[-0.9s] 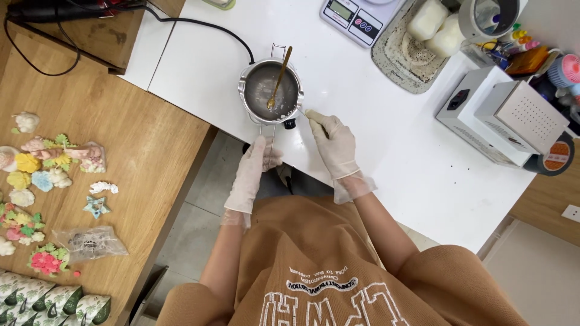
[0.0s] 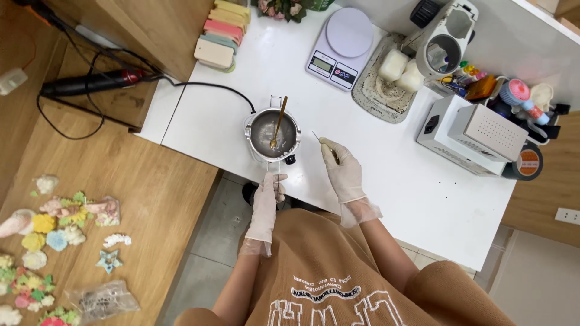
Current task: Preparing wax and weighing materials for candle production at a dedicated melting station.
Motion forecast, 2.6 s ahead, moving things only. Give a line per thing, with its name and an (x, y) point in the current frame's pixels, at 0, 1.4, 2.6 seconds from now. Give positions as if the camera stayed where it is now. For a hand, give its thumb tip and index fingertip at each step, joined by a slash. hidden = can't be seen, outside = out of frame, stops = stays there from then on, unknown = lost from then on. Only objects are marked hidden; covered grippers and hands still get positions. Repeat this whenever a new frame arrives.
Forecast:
thin metal pick tool: (317, 138) (307, 105) (307, 106)
right hand: (323, 148)/(323, 140) (313, 113)/(310, 105) (314, 115)/(311, 109)

